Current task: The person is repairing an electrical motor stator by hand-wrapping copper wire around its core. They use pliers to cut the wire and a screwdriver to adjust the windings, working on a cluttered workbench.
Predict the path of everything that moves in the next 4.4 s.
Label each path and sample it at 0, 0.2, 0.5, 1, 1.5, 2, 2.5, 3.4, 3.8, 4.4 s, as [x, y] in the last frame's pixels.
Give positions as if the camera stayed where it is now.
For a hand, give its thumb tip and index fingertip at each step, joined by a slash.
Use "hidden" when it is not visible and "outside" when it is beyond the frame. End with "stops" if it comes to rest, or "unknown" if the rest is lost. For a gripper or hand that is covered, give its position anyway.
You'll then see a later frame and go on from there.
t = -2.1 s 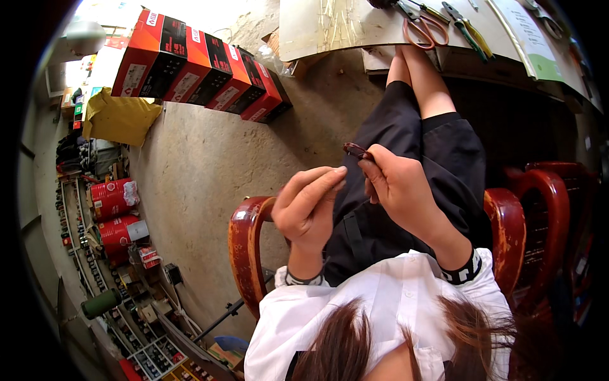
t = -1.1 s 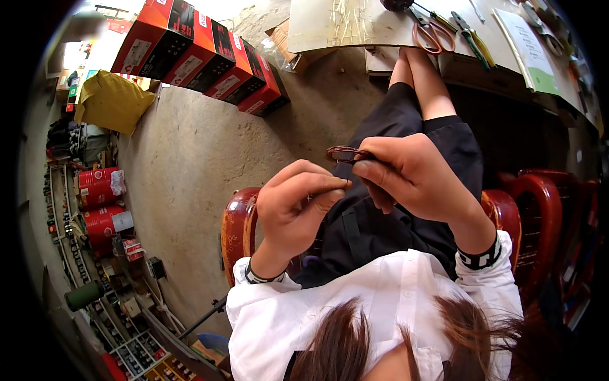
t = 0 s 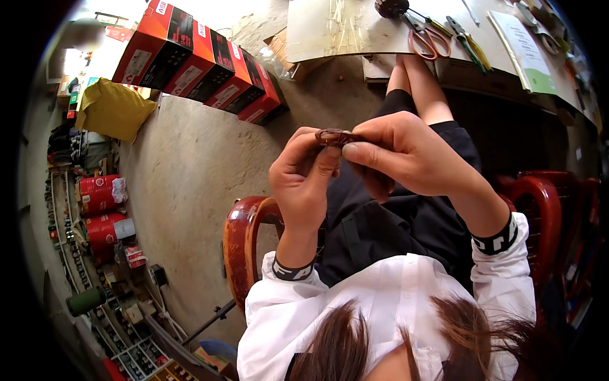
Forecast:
small coil of copper wire: [337, 137] [343, 130] [344, 126] [347, 120] [362, 121] [363, 30] hidden hidden hidden hidden
round slotted motor core with copper windings: [391, 7] [391, 7] [391, 7] [391, 7] [391, 7] [391, 7] [391, 7] [348, 76] [340, 137] [356, 182]
left hand: [333, 148]/[334, 138] [337, 150]/[341, 132] [338, 138]/[345, 126] [345, 119]/[353, 121] [362, 122]/[368, 124] [350, 97]/[353, 85] [335, 127]/[339, 119] [347, 97]/[319, 71] [323, 164]/[317, 129] [359, 246]/[322, 146]
right hand: [347, 149]/[361, 174] [351, 141]/[361, 160] [358, 135]/[370, 137] [368, 134]/[377, 133] [380, 133]/[384, 131] [380, 39]/[384, 40] outside [376, 50]/[345, 61] [372, 146]/[354, 127] [401, 175]/[364, 159]

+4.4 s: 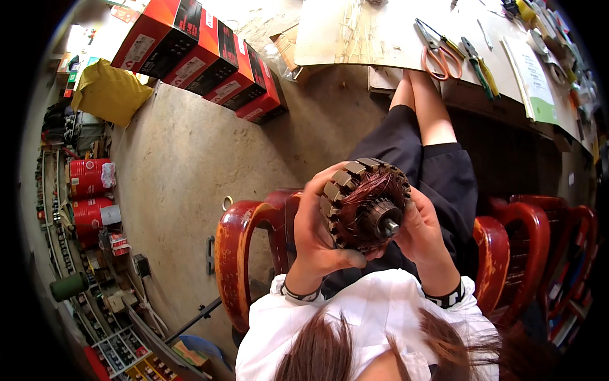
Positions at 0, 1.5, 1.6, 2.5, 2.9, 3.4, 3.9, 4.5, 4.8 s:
round slotted motor core with copper windings: [366, 206] [323, 239] [326, 238] [331, 239] [332, 238] [322, 237] [319, 231] [314, 229] [321, 232]
left hand: [366, 270]/[332, 163] [267, 276]/[341, 195] [272, 274]/[340, 195] [292, 270]/[342, 198] [307, 277]/[340, 194] [272, 245]/[308, 199] [260, 229]/[332, 195] [242, 258]/[335, 189] [256, 268]/[340, 192]
right hand: [410, 202]/[372, 179] [337, 270]/[346, 200] [337, 267]/[347, 198] [343, 266]/[348, 199] [345, 262]/[347, 196] [333, 270]/[341, 199] [324, 274]/[354, 182] [329, 270]/[349, 218] [337, 272]/[347, 235]

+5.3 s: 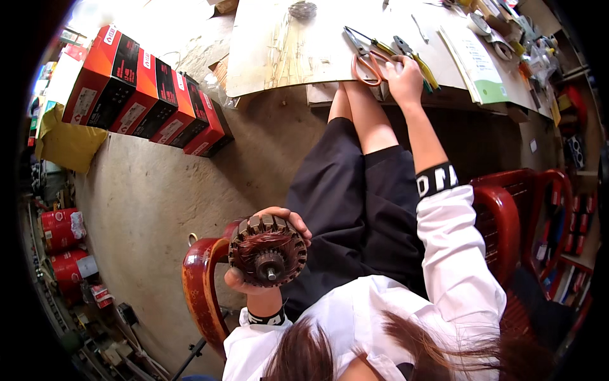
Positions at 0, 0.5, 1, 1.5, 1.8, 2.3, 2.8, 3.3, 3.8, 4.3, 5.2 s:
round slotted motor core with copper windings: [267, 251] [269, 223] [250, 253] [242, 281] [241, 286] [236, 285] [238, 283] [240, 279] [242, 280] stops
yellow and black screwdriver: [378, 44] [379, 38] [352, 196] [332, 270] [324, 272] [316, 272] [314, 273] [308, 264] [311, 264] [308, 265] [306, 269]
left hand: [216, 287]/[282, 210] [240, 249]/[290, 186] [222, 291]/[269, 213] [229, 326]/[253, 233] [231, 330]/[249, 237] [234, 328]/[240, 236] [234, 329]/[239, 233] [228, 321]/[245, 230] [236, 315]/[251, 234] stops
right hand: [387, 61]/[394, 59] [387, 44]/[394, 39] [387, 202]/[381, 194] [362, 279]/[352, 261] [357, 276]/[344, 262] [346, 275]/[334, 260] [339, 278]/[329, 261] [330, 271]/[324, 251] [331, 270]/[323, 252] [328, 270]/[321, 252] [328, 273]/[322, 265]

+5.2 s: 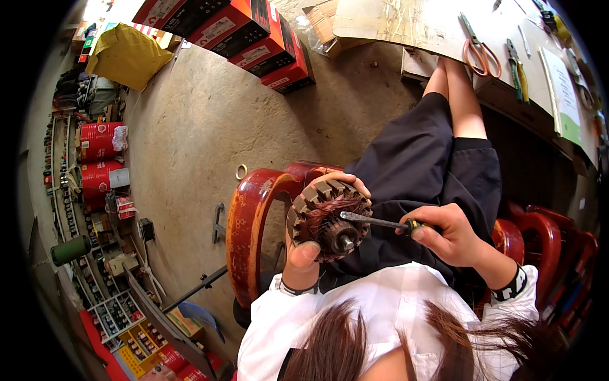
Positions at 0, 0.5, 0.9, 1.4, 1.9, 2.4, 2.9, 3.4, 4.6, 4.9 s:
round slotted motor core with copper windings: [329, 220] [329, 223] [328, 226] [332, 223] [327, 217] [320, 209] [327, 196] [330, 186] [345, 216] [367, 225]
yellow and black screwdriver: [398, 225] [392, 227] [391, 230] [399, 224] [402, 235] [412, 240] [452, 37] [450, 25] stops
long thin strand of copper wire: hidden hidden hidden hidden hidden hidden hidden hidden [396, 169] [377, 162]
left hand: [313, 255]/[347, 176] [303, 255]/[347, 178] [300, 261]/[347, 180] [308, 269]/[352, 176] [307, 263]/[343, 171] [275, 248]/[338, 163] [268, 244]/[349, 156] [267, 228]/[352, 149] [276, 244]/[371, 162] [352, 253]/[396, 183]
right hand: [409, 238]/[404, 228] [402, 241]/[398, 228] [402, 240]/[396, 234] [415, 229]/[402, 235] [421, 225]/[406, 258] [432, 224]/[422, 258] [450, 48]/[452, 33] [435, 41]/[436, 22] [426, 139]/[416, 140] [429, 120]/[419, 120]

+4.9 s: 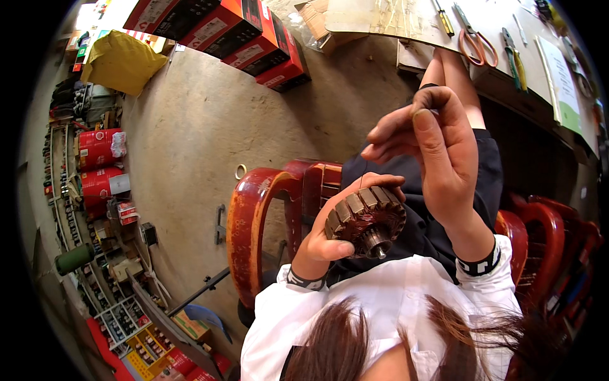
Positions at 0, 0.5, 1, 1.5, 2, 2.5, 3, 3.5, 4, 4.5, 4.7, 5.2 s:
round slotted motor core with copper windings: [365, 222] [342, 207] [327, 199] [335, 210] [389, 209] [398, 183] [408, 218] [412, 213] [362, 201] [376, 191] [377, 196] [408, 211]
long thin strand of copper wire: [373, 157] [489, 140] [418, 153] [366, 163] [414, 162] [481, 218] [426, 156] [456, 148] [496, 108] [400, 131] [409, 136] [415, 136]
left hand: [350, 252]/[394, 177] [304, 226]/[366, 168] [300, 223]/[340, 154] [284, 244]/[344, 136] [363, 227]/[415, 152] [370, 196]/[413, 131] [377, 247]/[413, 123] [387, 234]/[430, 145] [297, 211]/[395, 142] [341, 202]/[389, 133] [340, 215]/[392, 127] [392, 228]/[428, 157]
right hand: [425, 111]/[414, 111] [541, 102]/[517, 82] [452, 144]/[480, 107] [391, 170]/[380, 157] [426, 159]/[426, 148] [513, 182]/[528, 152] [451, 175]/[442, 157] [471, 154]/[476, 146] [512, 112]/[511, 105] [424, 161]/[413, 138] [422, 163]/[421, 141] [423, 139]/[425, 127]

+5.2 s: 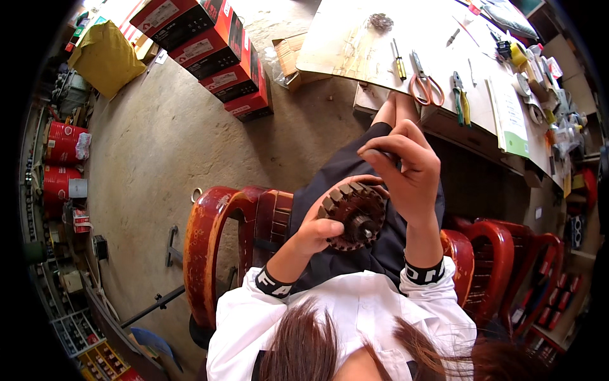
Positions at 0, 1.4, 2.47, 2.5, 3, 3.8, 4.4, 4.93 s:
round slotted motor core with copper windings: [352, 216] [313, 206] [365, 97] [359, 86] [356, 48] [380, 39] stops
long thin strand of copper wire: [358, 154] [349, 189] [425, 45] [426, 44] [457, 80] [431, 81] [435, 59] outside
left hand: [338, 228]/[371, 177] [272, 232]/[330, 145] [365, 89]/[369, 82] [364, 81]/[368, 78] [370, 36]/[363, 43] [421, 57]/[421, 54] [450, 41]/[449, 50] outside
right hand: [364, 157]/[366, 147] [363, 191]/[356, 182] [434, 52]/[434, 47] [436, 50]/[436, 44] [470, 91]/[470, 87] [444, 120]/[442, 111] [364, 95]/[362, 91] [424, 62]/[382, 54]

